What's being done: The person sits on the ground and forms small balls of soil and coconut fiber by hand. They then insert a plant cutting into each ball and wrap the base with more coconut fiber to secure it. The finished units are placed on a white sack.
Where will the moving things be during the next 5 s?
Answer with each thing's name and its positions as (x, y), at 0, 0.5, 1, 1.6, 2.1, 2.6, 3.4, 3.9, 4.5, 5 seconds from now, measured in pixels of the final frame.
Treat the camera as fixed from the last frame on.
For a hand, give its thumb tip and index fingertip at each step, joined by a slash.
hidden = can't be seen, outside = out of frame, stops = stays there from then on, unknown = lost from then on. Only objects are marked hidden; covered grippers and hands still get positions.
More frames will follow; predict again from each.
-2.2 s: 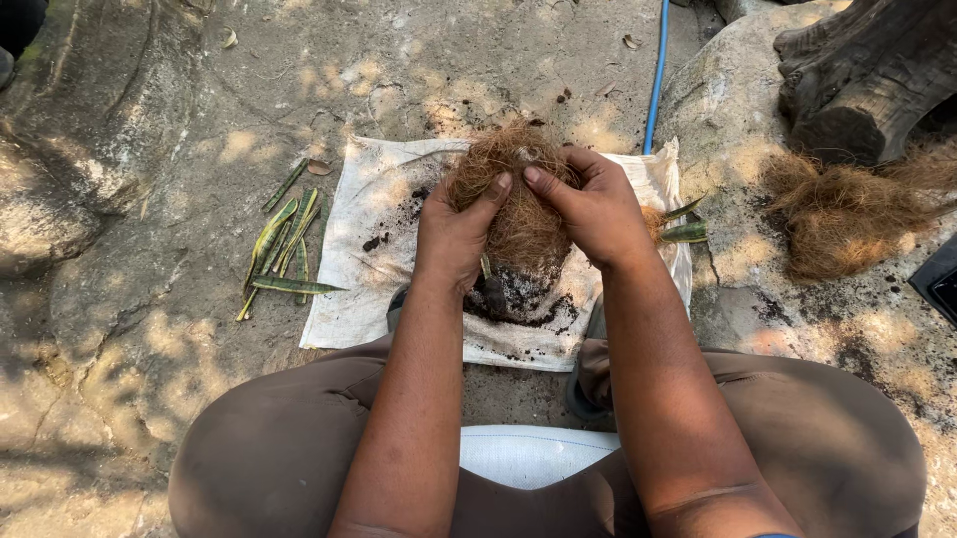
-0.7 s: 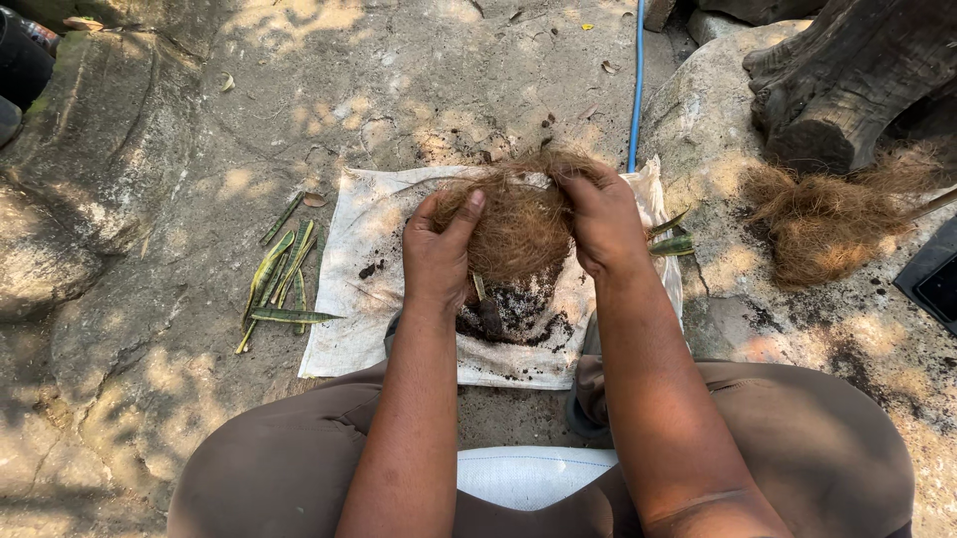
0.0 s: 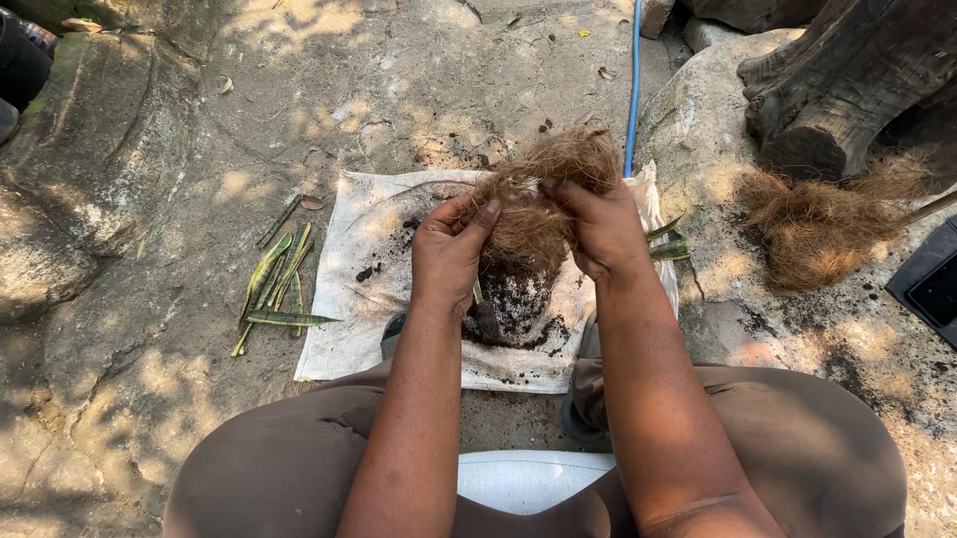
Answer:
clump of brown coconut fiber: (537, 202) (536, 202) (509, 210) (469, 191) (490, 218) (485, 213) (455, 217) (474, 224) (471, 226) (495, 227)
left hand: (491, 210)/(483, 195) (497, 212)/(484, 197) (496, 214)/(473, 199) (451, 194)/(428, 198) (450, 191)/(439, 173) (383, 181)/(419, 157) (406, 215)/(444, 187) (444, 223)/(485, 202) (439, 216)/(482, 169) (394, 208)/(484, 180)
right hand: (552, 182)/(557, 161) (525, 206)/(531, 172) (501, 222)/(523, 171) (489, 217)/(526, 175) (527, 222)/(526, 173) (542, 213)/(532, 162) (498, 220)/(519, 189) (514, 201)/(504, 173) (473, 291)/(490, 194) (518, 252)/(510, 192)

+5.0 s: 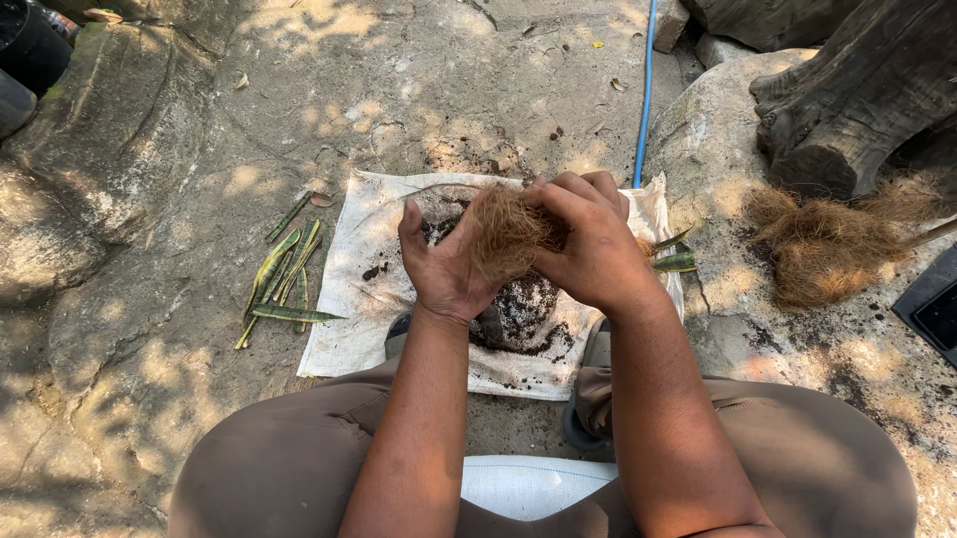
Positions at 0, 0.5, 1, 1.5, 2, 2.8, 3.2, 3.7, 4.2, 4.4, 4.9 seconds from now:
clump of brown coconut fiber: (510, 230) (487, 244) (466, 234) (471, 248) (467, 258) (472, 238) (448, 237) (453, 234) (461, 248) (467, 254) (451, 237)
snake plant cutting with soil ball: hidden hidden hidden hidden hidden hidden hidden hidden (514, 164) (500, 184) (417, 195)
left hand: (411, 208)/(499, 184) (460, 208)/(496, 175) (412, 215)/(466, 185) (454, 203)/(494, 172) (461, 213)/(494, 175) (449, 185)/(490, 178) (412, 221)/(449, 211) (408, 203)/(449, 189) (411, 209)/(455, 193) (413, 211)/(459, 191) (384, 228)/(440, 197)
right hand: (531, 256)/(526, 197) (520, 278)/(488, 228) (517, 230)/(527, 160) (476, 232)/(496, 233) (485, 217)/(492, 210) (603, 184)/(615, 175) (473, 334)/(481, 320) (514, 280)/(517, 277) (529, 230)/(539, 166) (518, 233)/(522, 173) (480, 242)/(464, 213)

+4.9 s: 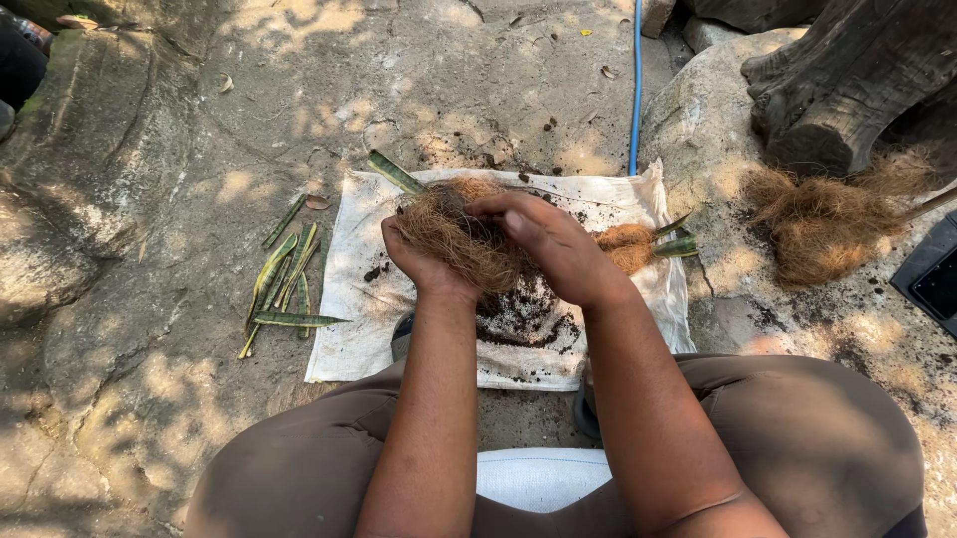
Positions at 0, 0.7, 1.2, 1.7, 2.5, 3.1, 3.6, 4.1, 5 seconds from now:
clump of brown coconut fiber: (461, 233) (493, 205) (491, 204) (514, 209) (516, 220) (517, 241) (570, 222) (555, 245) (590, 235)
snake plant cutting with soil ball: (423, 193) (427, 183) (424, 183) (458, 180) (507, 178) (513, 191) (594, 178) (566, 203) (627, 204)
left hand: (390, 228)/(444, 193) (426, 192)/(469, 169) (420, 185)/(454, 168) (448, 186)/(469, 184) (483, 190)/(512, 184) (487, 197)/(515, 201) (522, 209)/(545, 201) (514, 210)/(543, 211) (521, 214)/(559, 209)
right hand: (494, 237)/(475, 208) (546, 190)/(524, 184) (506, 240)/(524, 215) (463, 340)/(457, 273) (513, 270)/(541, 187) (518, 273)/(539, 187) (563, 260)/(611, 184) (524, 242)/(550, 203) (541, 219)/(578, 201)

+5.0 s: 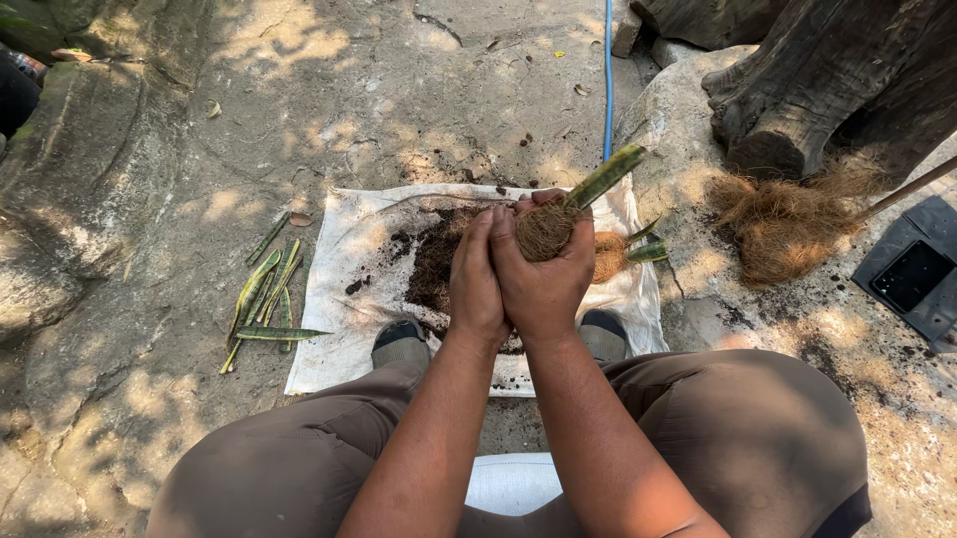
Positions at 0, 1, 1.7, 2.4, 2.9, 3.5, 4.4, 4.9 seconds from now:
clump of brown coconut fiber: (541, 232) (532, 231) (502, 250) (525, 233) (518, 228) (496, 247) (507, 243) (496, 256)
snake plant cutting with soil ball: (573, 202) (560, 210) (516, 215) (548, 206) (541, 203) (498, 217) (527, 213) (509, 232)
left hand: (477, 215)/(514, 210) (478, 221)/(510, 217) (482, 228)/(509, 238) (473, 224)/(498, 218) (473, 229)/(507, 224) (490, 236)/(511, 243) (490, 223)/(527, 235) (485, 230)/(513, 239)
right hand: (491, 217)/(526, 199) (487, 221)/(512, 204) (469, 263)/(479, 225) (482, 227)/(504, 212) (479, 231)/(500, 214) (464, 267)/(466, 235) (477, 266)/(478, 231) (466, 273)/(465, 233)

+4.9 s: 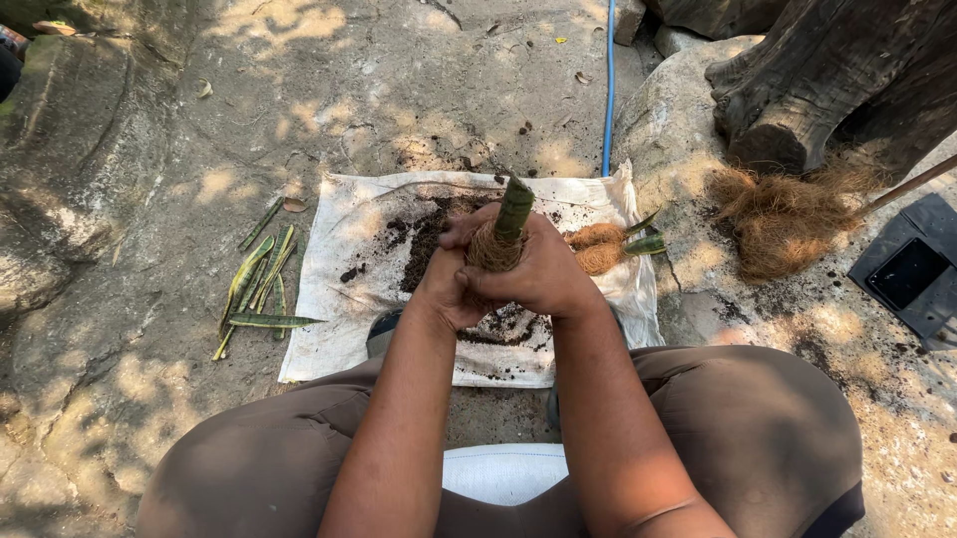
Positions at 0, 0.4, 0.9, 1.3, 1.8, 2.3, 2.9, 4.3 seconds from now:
clump of brown coconut fiber: (495, 247) (507, 234) (505, 236) (516, 226) (525, 213) (513, 230) (494, 233) (470, 228)
snake plant cutting with soil ball: (508, 223) (532, 207) (520, 200) (542, 194) (558, 196) (535, 211) (511, 201) (495, 208)
left hand: (484, 220)/(512, 230) (476, 217)/(507, 224) (481, 216)/(515, 229) (473, 210)/(508, 214) (470, 209)/(501, 208) (466, 217)/(490, 209) (469, 224)/(499, 225) (419, 211)/(441, 194)
right hand: (465, 264)/(464, 223) (469, 247)/(476, 217) (467, 244)/(474, 214) (476, 234)/(488, 210) (478, 213)/(492, 199) (469, 215)/(487, 208) (463, 242)/(471, 217) (458, 236)/(466, 212)

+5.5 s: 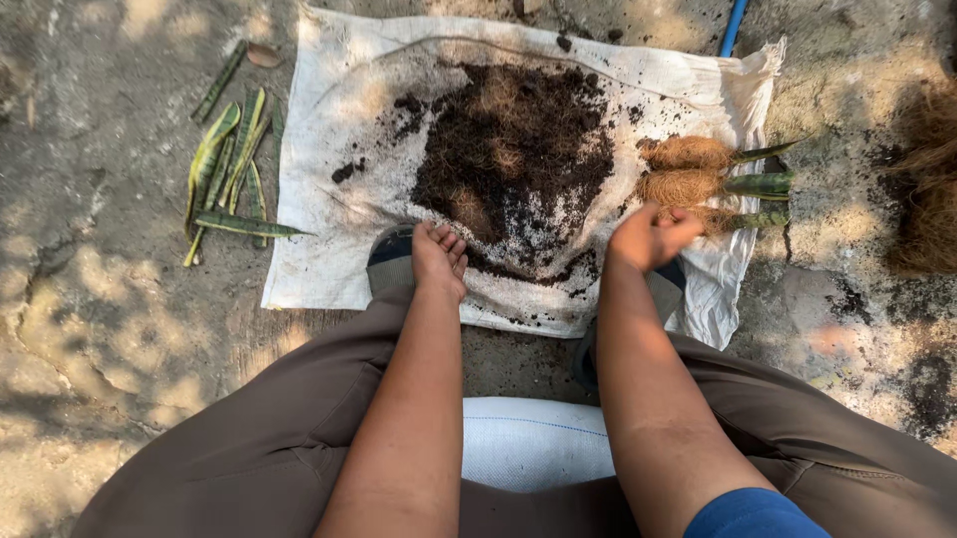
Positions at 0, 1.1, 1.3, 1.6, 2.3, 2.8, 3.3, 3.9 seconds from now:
clump of dark soil mixed with fiber: (508, 142) (511, 138) (506, 136) (512, 161) (514, 171) (525, 182) (555, 161) (536, 186)
left hand: (423, 218)/(447, 221) (453, 119)/(455, 107) (462, 95)/(444, 99) (467, 109)/(488, 127) (446, 166)/(446, 177) (505, 165)/(507, 181) (489, 171)/(518, 155) (494, 157)/(516, 125)
right hand: (661, 201)/(677, 206) (566, 92)/(567, 90) (530, 75)/(535, 71) (537, 88)/(522, 116) (574, 140)/(575, 149) (546, 146)/(517, 157) (624, 111)/(569, 118) (638, 178)/(611, 177)

